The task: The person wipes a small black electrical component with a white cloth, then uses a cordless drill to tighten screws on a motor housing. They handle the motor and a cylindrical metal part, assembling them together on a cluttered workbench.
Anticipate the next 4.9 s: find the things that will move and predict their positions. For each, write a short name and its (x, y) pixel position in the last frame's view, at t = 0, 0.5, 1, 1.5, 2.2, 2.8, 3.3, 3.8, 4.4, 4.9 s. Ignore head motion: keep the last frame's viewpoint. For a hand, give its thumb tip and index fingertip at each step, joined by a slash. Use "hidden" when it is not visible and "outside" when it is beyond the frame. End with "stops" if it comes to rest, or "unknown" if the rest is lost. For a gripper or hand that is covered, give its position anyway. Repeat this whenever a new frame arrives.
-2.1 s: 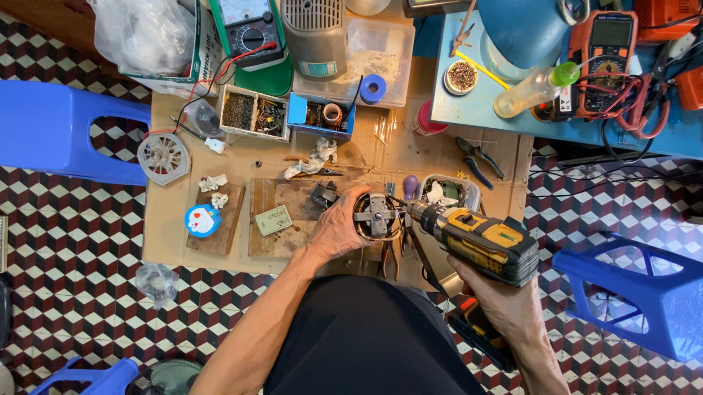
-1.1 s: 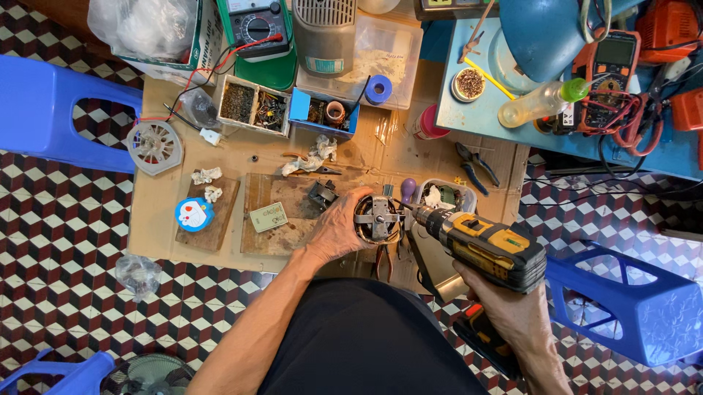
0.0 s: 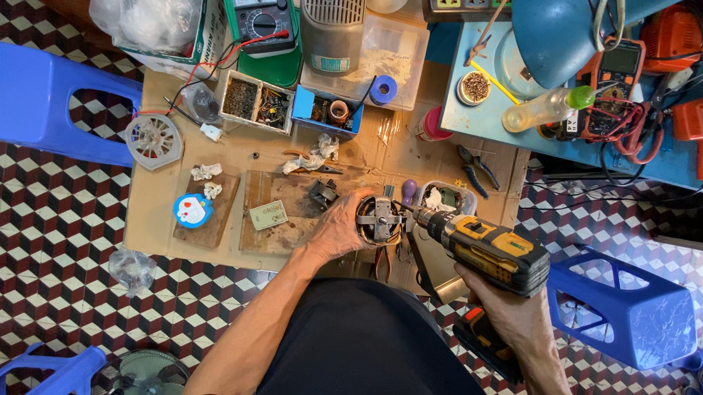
yellow and black cordless drill: (494, 252) (482, 216) (474, 232) (472, 234) (463, 225) (459, 225) (477, 296) (451, 288) (447, 269) (438, 274)
left hand: (379, 245)/(370, 190) (382, 246)/(372, 187) (383, 250)/(374, 193) (383, 247)/(371, 190) (380, 189)/(389, 192) (377, 187)/(388, 192) (387, 194)/(389, 193) (382, 192)/(382, 191) (393, 197)/(387, 194) (389, 197)/(384, 195)
right hand: (462, 274)/(470, 262) (461, 251)/(459, 227) (449, 257)/(449, 231) (446, 257)/(452, 231) (435, 250)/(448, 237) (430, 251)/(440, 238) (440, 310)/(451, 289) (417, 307)/(431, 297) (416, 292)/(433, 285) (404, 290)/(422, 284)

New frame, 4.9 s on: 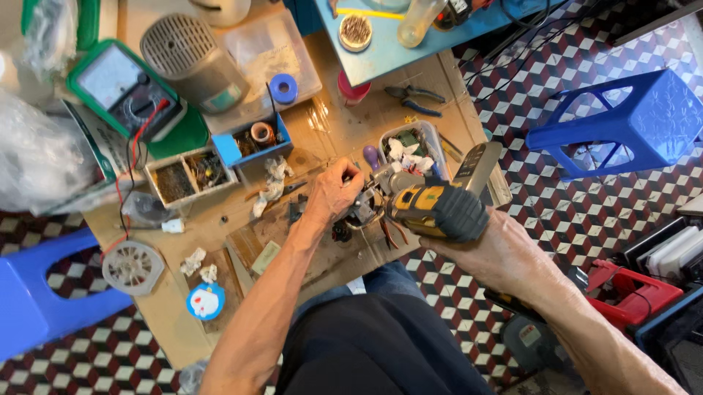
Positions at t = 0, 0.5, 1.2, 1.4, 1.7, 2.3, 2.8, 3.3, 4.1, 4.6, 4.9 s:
yellow and black cordless drill: (438, 211) (414, 206) (431, 201) (435, 199) (434, 201) (456, 206) (506, 237) (493, 261) (446, 250) (444, 257) (440, 262)
fan motor on a grey hinged stand: (365, 204) (346, 205) (357, 199) (358, 199) (360, 204) (361, 196) (348, 190) (357, 202) stops
left hand: (359, 175)/(354, 176) (350, 173)/(344, 171) (358, 164)/(348, 166) (364, 162)/(351, 164) (377, 161)/(370, 152) (373, 208)/(369, 195) (371, 190)/(370, 190) (364, 160)/(360, 160) (353, 232)/(339, 220) (353, 223)/(349, 219) (351, 222)/(348, 218)
right hand: (419, 244)/(432, 228) (404, 238)/(426, 185) (414, 235)/(432, 227) (413, 234)/(428, 222) (411, 236)/(429, 226) (426, 243)/(436, 226) (470, 264)/(481, 262) (458, 286)/(463, 273) (416, 283)/(425, 268) (415, 290)/(422, 265) (412, 291)/(421, 267)

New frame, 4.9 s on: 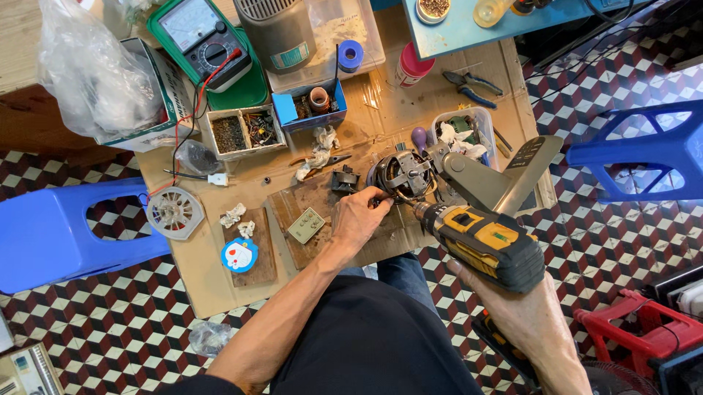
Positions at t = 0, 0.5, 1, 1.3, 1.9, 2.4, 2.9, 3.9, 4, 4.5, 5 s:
yellow and black cordless drill: (485, 244) (476, 244) (479, 243) (474, 248) (475, 254) (494, 237) (499, 237) (524, 266) (529, 265) (506, 248) (507, 236)
left hand: (390, 200)/(385, 198) (406, 206)/(387, 150) (405, 206)/(391, 154) (407, 207)/(391, 154) (403, 222)/(389, 206) (404, 212)/(412, 207) (400, 204)/(401, 212) stops
right hand: (453, 268)/(463, 248) (456, 272)/(467, 252) (463, 272)/(449, 247) (451, 277)/(461, 255) (452, 285)/(459, 255) (486, 279)/(456, 260) (480, 275)/(457, 256) (480, 290)/(478, 265) (484, 291)/(481, 267) (491, 290)/(464, 265) (486, 267)/(483, 250)

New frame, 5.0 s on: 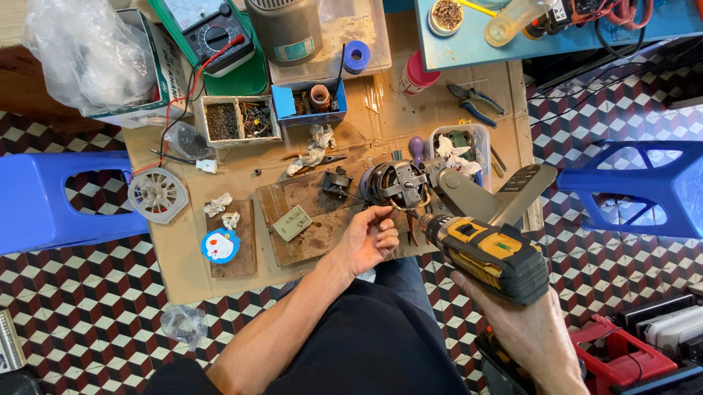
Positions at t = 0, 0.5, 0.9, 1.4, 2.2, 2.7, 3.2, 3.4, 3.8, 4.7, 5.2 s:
yellow and black cordless drill: (491, 257) (501, 254) (501, 254) (500, 255) (543, 281) (501, 212) (492, 209) (494, 208) (496, 209) (476, 197) (472, 197)
left hand: (387, 207)/(389, 214) (381, 210)/(391, 216) (386, 207)/(395, 213) (387, 207)/(388, 215) (385, 211)/(393, 219) (380, 193)/(379, 175) (384, 188)/(386, 176) stops
right hand: (466, 285)/(465, 268) (463, 278)/(472, 257) (462, 277)/(471, 258) (461, 277)/(472, 258) (501, 312)/(495, 279) (462, 245)/(477, 231) (455, 239)/(468, 237) (457, 240)/(470, 232) (457, 238)/(472, 236) (441, 227)/(453, 208) (440, 230)/(447, 211)

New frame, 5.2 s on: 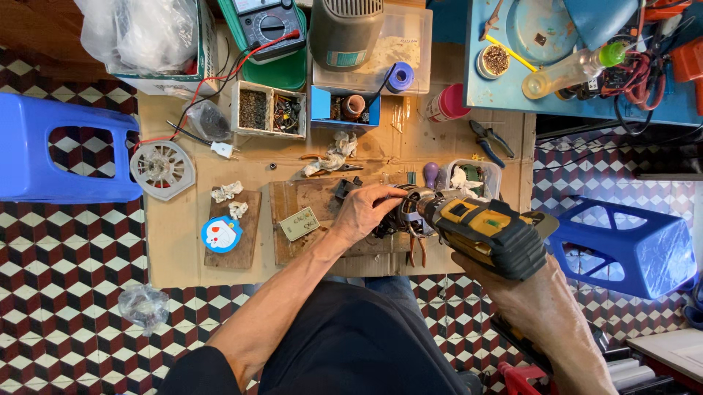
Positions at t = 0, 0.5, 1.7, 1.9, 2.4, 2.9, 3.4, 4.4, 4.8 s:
yellow and black cordless drill: (490, 234) (488, 237) (466, 243) (516, 259) (653, 216) (548, 180) (549, 171) (556, 161) (552, 147)
fan motor on a grey hinged stand: (415, 212) (413, 213) (400, 205) (409, 211) (421, 213) stops
left hand: (399, 203)/(404, 195) (402, 201)/(405, 193) (385, 197)/(391, 188) (385, 197)/(389, 190) (329, 184)/(337, 185) (363, 242)/(369, 238) (395, 224)/(386, 216) (387, 232)/(378, 231) (383, 240)/(375, 237)
right hand: (455, 259)/(462, 242) (453, 262)/(462, 245) (430, 260)/(452, 225) (465, 272)/(475, 243) (596, 215)/(592, 208) (524, 186)/(514, 177) (524, 173)/(513, 166) (537, 151)/(522, 152) (535, 138)/(520, 144)

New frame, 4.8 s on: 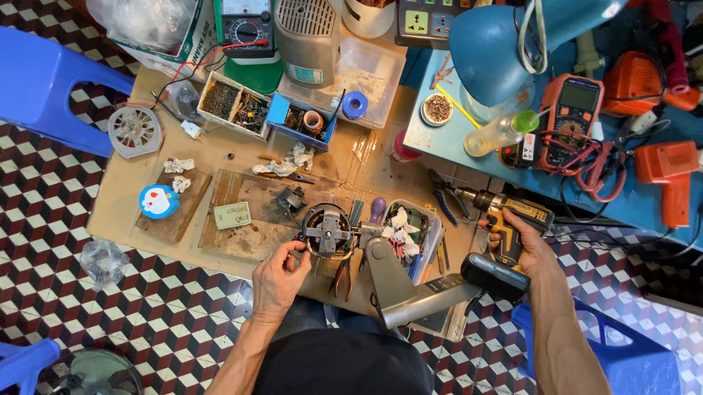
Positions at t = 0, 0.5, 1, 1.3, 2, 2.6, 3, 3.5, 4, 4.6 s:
yellow and black cordless drill: (514, 219) (486, 201) (470, 202) (459, 181) stops
fan motor on a grey hinged stand: (328, 233) (328, 233) (328, 233) (328, 233) (331, 232) (328, 231) (335, 232) (345, 235) (345, 237) (338, 237)
bunch of long dark screws: hidden hidden hidden hidden hidden (283, 253) (238, 234) (190, 214) (224, 200) hidden
left hand: (307, 256)/(299, 249) (297, 267)/(289, 258) (303, 264)/(294, 256) (308, 262)/(300, 254) (322, 250)/(315, 244) (296, 249)/(289, 245) (234, 217)/(237, 215) (178, 201)/(191, 194) (233, 195)/(238, 184) (293, 170)/(298, 163)
right hand: (505, 209)/(492, 212) (478, 190)/(468, 190) (460, 187)/(458, 178) (453, 199)/(466, 190) (336, 255)/(349, 203) (336, 254)/(350, 203) (342, 257)/(360, 205) (357, 263)/(382, 216) (356, 267)/(383, 224) (345, 273)/(373, 232)

